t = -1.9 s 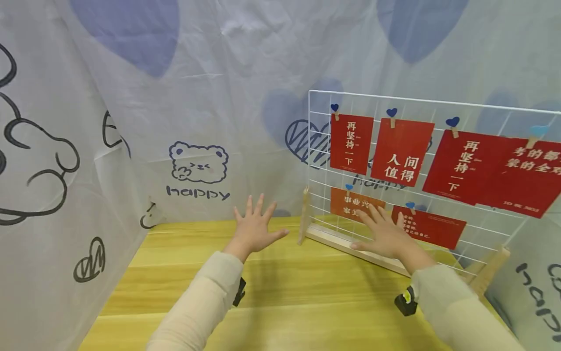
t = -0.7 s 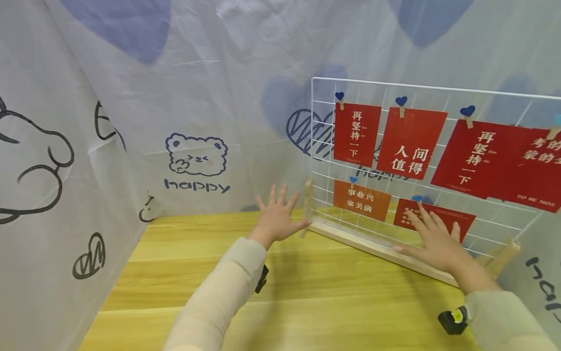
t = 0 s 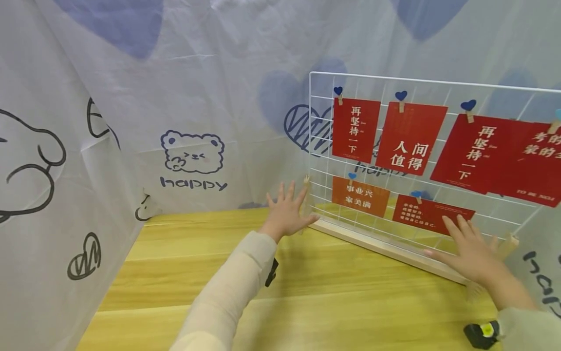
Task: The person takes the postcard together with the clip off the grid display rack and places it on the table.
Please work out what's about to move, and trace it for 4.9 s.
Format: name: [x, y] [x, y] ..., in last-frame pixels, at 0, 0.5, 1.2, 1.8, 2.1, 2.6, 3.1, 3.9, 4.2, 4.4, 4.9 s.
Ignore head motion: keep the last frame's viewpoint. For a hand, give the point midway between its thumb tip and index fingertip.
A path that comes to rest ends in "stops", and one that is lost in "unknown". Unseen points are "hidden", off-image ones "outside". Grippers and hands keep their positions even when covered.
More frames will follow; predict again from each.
right hand: [426, 228] [452, 234] [471, 237] [482, 240] [480, 238] [482, 234] [485, 235] [488, 230] stops

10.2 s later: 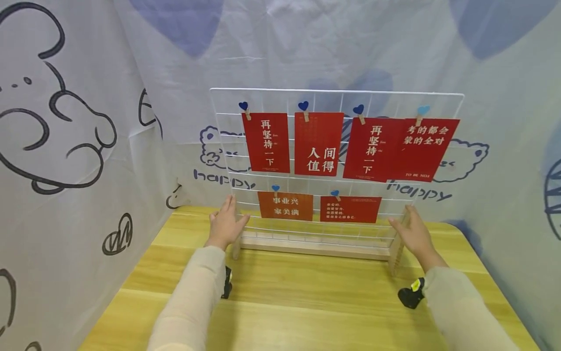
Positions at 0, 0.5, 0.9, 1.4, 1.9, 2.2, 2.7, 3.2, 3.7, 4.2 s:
left hand: [242, 203] [242, 202] [242, 202] [241, 201] [240, 201] [242, 196] [242, 186] [241, 178] [243, 166] [238, 149]

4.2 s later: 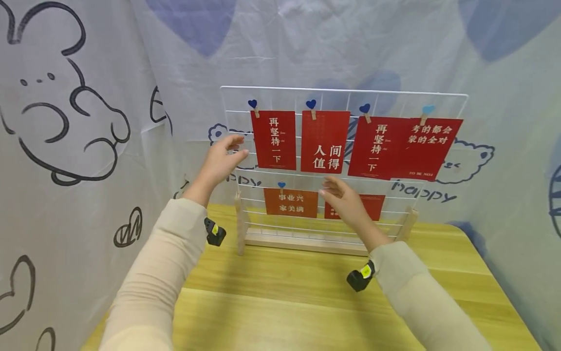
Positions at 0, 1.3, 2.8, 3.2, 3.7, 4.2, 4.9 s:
left hand: [247, 146] [245, 109] [255, 101] stops
right hand: [318, 183] [304, 162] [296, 157] [293, 160] [287, 164] [285, 167] [288, 170]

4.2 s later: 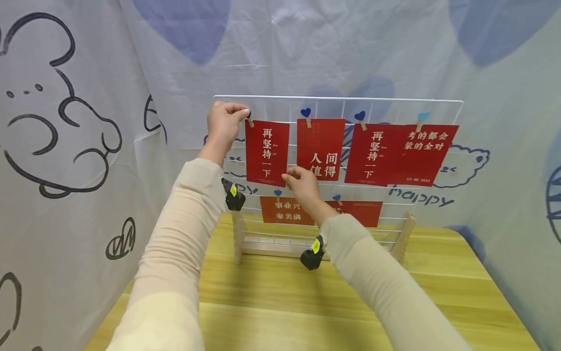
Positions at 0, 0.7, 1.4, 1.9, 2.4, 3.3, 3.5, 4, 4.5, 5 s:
red postcard with vertical white text: [267, 153] [269, 157] [269, 163] [274, 173] [285, 183] [300, 213] [306, 219] [317, 232] [330, 248] [346, 266]
wooden clip with dark blue heart: [250, 118] [249, 119] [243, 120] [239, 132] [246, 148] [245, 193] [240, 203] [234, 222] [232, 236] [227, 256]
left hand: [248, 113] [247, 112] [241, 115] [236, 127] [243, 144] [244, 188] [240, 196] [232, 215] [232, 228] [227, 247]
right hand: [281, 174] [284, 178] [286, 182] [289, 194] [298, 203] [313, 230] [319, 236] [327, 248] [340, 265] [356, 283]

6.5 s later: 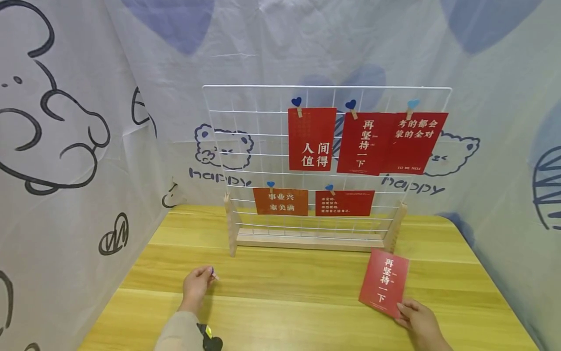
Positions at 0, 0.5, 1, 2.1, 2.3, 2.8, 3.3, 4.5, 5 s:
wooden clip with dark blue heart: [214, 274] [215, 278] [219, 281] [220, 283] [220, 284] [220, 284] [220, 284] [220, 284] hidden
left hand: [213, 263] [214, 267] [219, 270] [219, 275] [217, 274] [216, 271] [218, 263] [237, 216] [252, 195]
right hand: [388, 298] [391, 303] [397, 303] [400, 305] [401, 305] [401, 303] [397, 290] [369, 240] [356, 223]

